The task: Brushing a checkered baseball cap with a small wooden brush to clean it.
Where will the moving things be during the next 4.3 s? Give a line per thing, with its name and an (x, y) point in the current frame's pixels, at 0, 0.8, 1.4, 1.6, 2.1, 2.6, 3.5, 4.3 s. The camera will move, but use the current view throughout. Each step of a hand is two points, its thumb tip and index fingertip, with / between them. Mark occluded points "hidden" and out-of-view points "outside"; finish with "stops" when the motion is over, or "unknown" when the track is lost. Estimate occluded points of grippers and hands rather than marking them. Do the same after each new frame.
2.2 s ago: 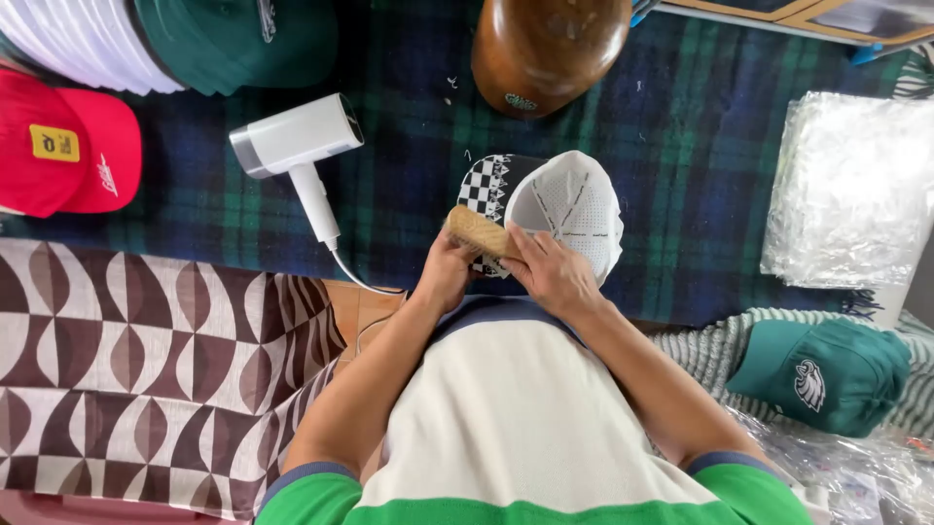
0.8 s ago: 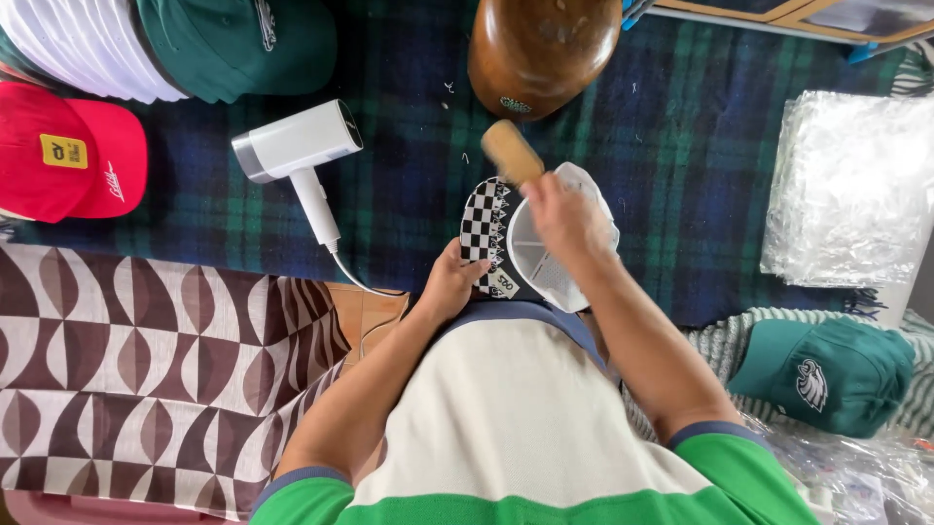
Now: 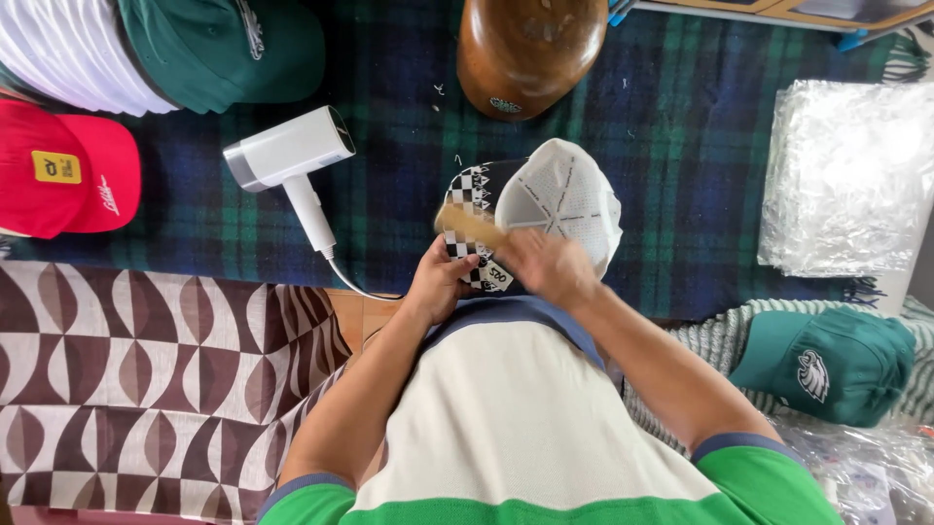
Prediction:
white baseball cap with checkered brim: (534, 209) (521, 230) (528, 219) (525, 217) (521, 232) (527, 212) (514, 223) (460, 178)
small wooden brush: (476, 229) (515, 172) (482, 212) (479, 211) (513, 166) (463, 242) (484, 238) (548, 236)
left hand: (483, 256)/(473, 239) (480, 260)/(476, 243) (474, 262)/(470, 247) (475, 262)/(469, 246) (480, 263)/(472, 247) (479, 261)/(468, 247) (450, 179)/(456, 178) (439, 223)/(438, 229)
right hand: (494, 250)/(513, 250) (526, 208)/(543, 216) (499, 241)/(520, 236) (495, 237)/(511, 244) (525, 201)/(537, 207) (484, 263)/(506, 255) (508, 256)/(526, 251) (555, 268)/(568, 264)

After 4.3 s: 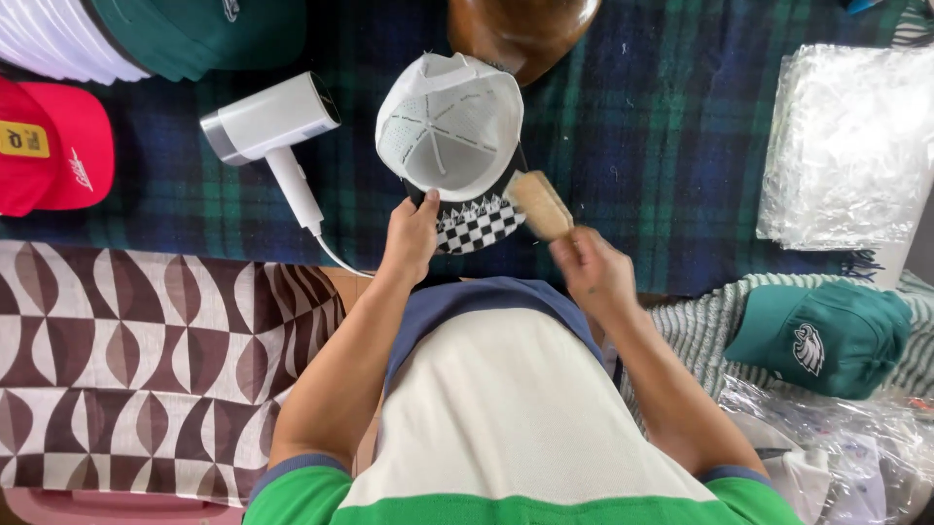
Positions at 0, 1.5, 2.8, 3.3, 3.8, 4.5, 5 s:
white baseball cap with checkered brim: (452, 150) (508, 157) (506, 162) (507, 174) (503, 173) (508, 161) (487, 159)
small wooden brush: (544, 210) (481, 190) (496, 190) (537, 167) (497, 180) (468, 191) (539, 174)
left hand: (431, 198)/(430, 204) (482, 211)/(479, 203) (462, 215)/(454, 202) (459, 222)/(453, 209) (471, 225)/(471, 216) (477, 217)/(476, 205) (447, 210)/(451, 202)
right hand: (552, 243)/(565, 239) (501, 217)/(496, 199) (519, 219)/(515, 215) (543, 195)/(551, 187) (521, 209)/(523, 211) (490, 220)/(486, 205) (559, 207)/(566, 200)

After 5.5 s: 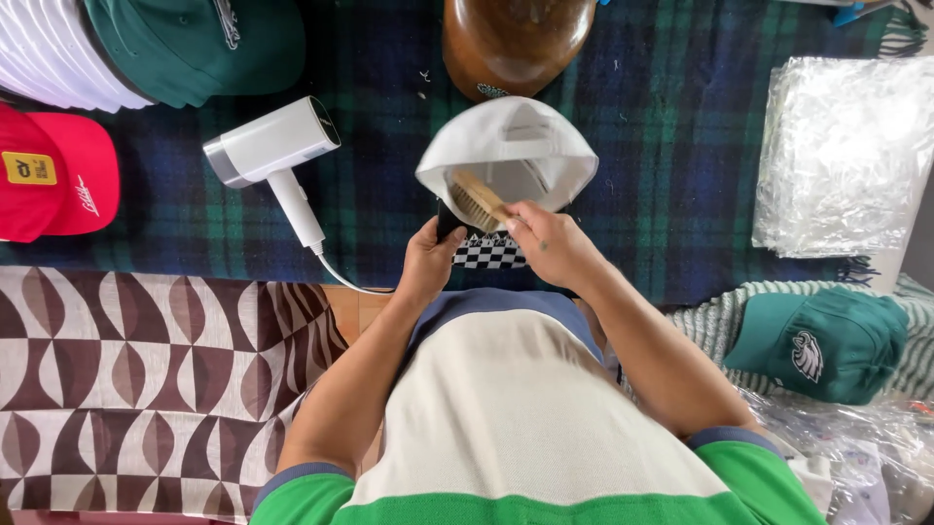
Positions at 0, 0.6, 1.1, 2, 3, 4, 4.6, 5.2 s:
white baseball cap with checkered brim: (504, 175) (498, 179) (499, 181) (488, 189) (487, 193) (491, 170) (488, 170) (484, 179)
small wooden brush: (483, 201) (516, 183) (495, 197) (541, 173) (533, 190) (490, 199) (495, 191) (529, 174)
left hand: (460, 231)/(463, 220) (452, 232)/(455, 226) (453, 228)/(457, 230) (439, 205)/(435, 212) (439, 197)/(434, 212) (439, 211)/(437, 200) (436, 210)/(433, 199) (447, 205)/(444, 194)
right hand: (509, 225)/(502, 216) (527, 215)/(529, 209) (530, 213)/(527, 202) (555, 208)/(554, 191) (550, 216)/(552, 202) (517, 231)/(510, 221) (514, 226)/(513, 211) (544, 210)/(550, 202)

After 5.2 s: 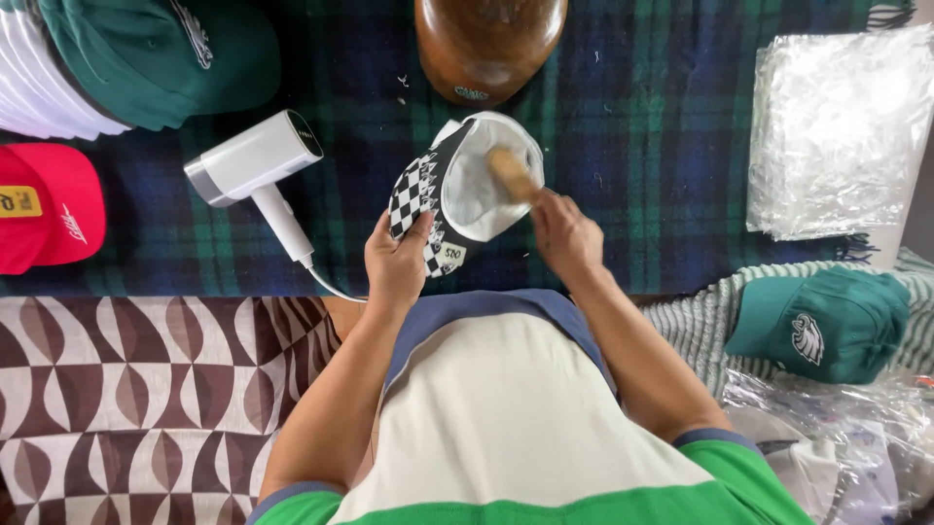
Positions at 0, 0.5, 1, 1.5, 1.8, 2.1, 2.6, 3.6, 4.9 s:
white baseball cap with checkered brim: (467, 187) (468, 184) (464, 192) (476, 188) (471, 186) (478, 194) (462, 183) (457, 192) (495, 179)
small wooden brush: (515, 176) (518, 175) (498, 208) (537, 167) (485, 224) (487, 216) (521, 193) (518, 200) (474, 197)
left hand: (431, 215)/(428, 204) (433, 217)/(432, 212) (435, 217)/(433, 208) (434, 219)/(431, 213) (437, 217)/(435, 213) (441, 220)/(439, 227) (420, 218)/(417, 206) (421, 222)/(416, 210) (459, 239)/(451, 230)
right hand: (532, 211)/(538, 203) (536, 211)/(540, 200) (514, 234)/(517, 227) (553, 209)/(562, 188) (516, 245)/(519, 237) (511, 245)/(512, 240) (535, 230)/(542, 223) (537, 227)/(542, 221) (498, 230)/(498, 234)

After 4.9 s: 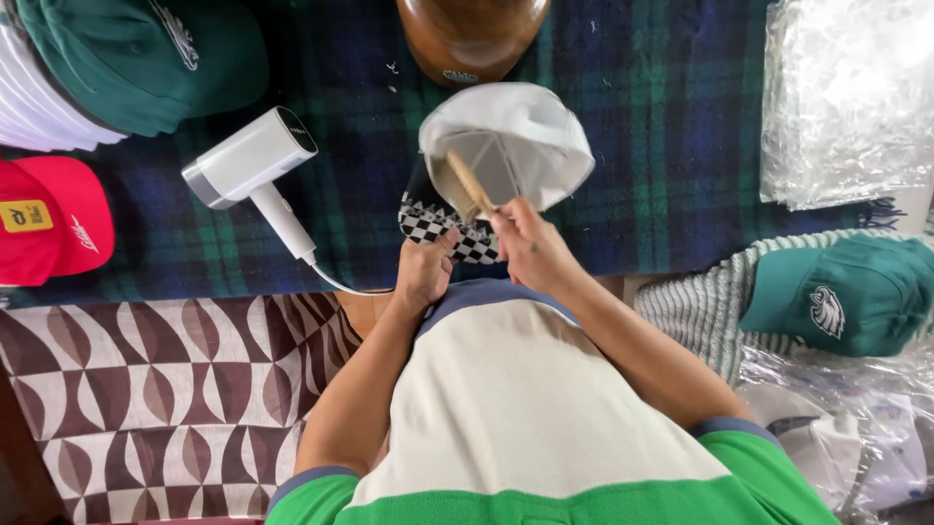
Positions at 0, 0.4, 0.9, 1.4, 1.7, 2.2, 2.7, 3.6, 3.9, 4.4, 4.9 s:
white baseball cap with checkered brim: (492, 166) (464, 163) (448, 183) (440, 189) (453, 162) (450, 165) (479, 157) (477, 156) (479, 156) (476, 140) (475, 142)
small wooden brush: (470, 187) (463, 233) (536, 189) (495, 54) (573, 23) (472, 203) (490, 176) (473, 219) (478, 224) (487, 204) (510, 176)
left hand: (459, 229)/(450, 221) (431, 219)/(420, 196) (400, 216)/(389, 200) (425, 156)/(415, 127) (403, 141)/(377, 92) (435, 120)/(432, 132) (462, 127)/(459, 113) (447, 124)/(442, 112) (452, 122)/(447, 108) (455, 105)/(444, 89) (439, 113)/(431, 98)
right hand: (495, 218)/(496, 222) (494, 254)/(499, 250) (551, 226)/(570, 219) (500, 135)/(505, 112) (531, 109)/(543, 94) (522, 228)/(499, 204) (514, 204)/(500, 191) (510, 238)/(515, 234) (509, 242)/(505, 237) (523, 218)/(512, 217) (545, 211)/(549, 213)

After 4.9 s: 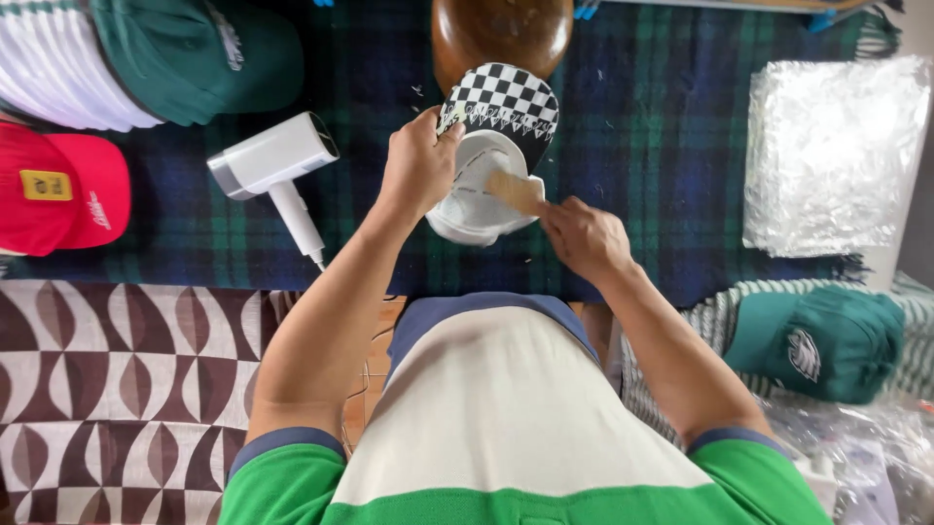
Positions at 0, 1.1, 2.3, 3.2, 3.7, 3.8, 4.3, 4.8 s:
white baseball cap with checkered brim: (490, 155) (493, 170) (470, 176) (478, 171) (483, 186) (471, 168) (473, 181) (491, 160)
small wooden brush: (518, 193) (494, 244) (501, 182) (477, 196) (476, 190) (479, 209) (526, 187) (521, 163)
left hand: (462, 124)/(455, 112) (465, 132)/(462, 122) (425, 211)/(414, 203) (438, 229)/(428, 218) (451, 239)/(435, 210) (446, 228)/(433, 206) (424, 219)/(421, 212) (438, 201)/(435, 204)
right hand: (548, 227)/(551, 230) (518, 256)/(528, 261) (526, 231)/(524, 203) (517, 216)/(511, 201) (495, 226)/(489, 216) (497, 238)/(493, 230) (540, 220)/(542, 201) (534, 210)/(539, 183)

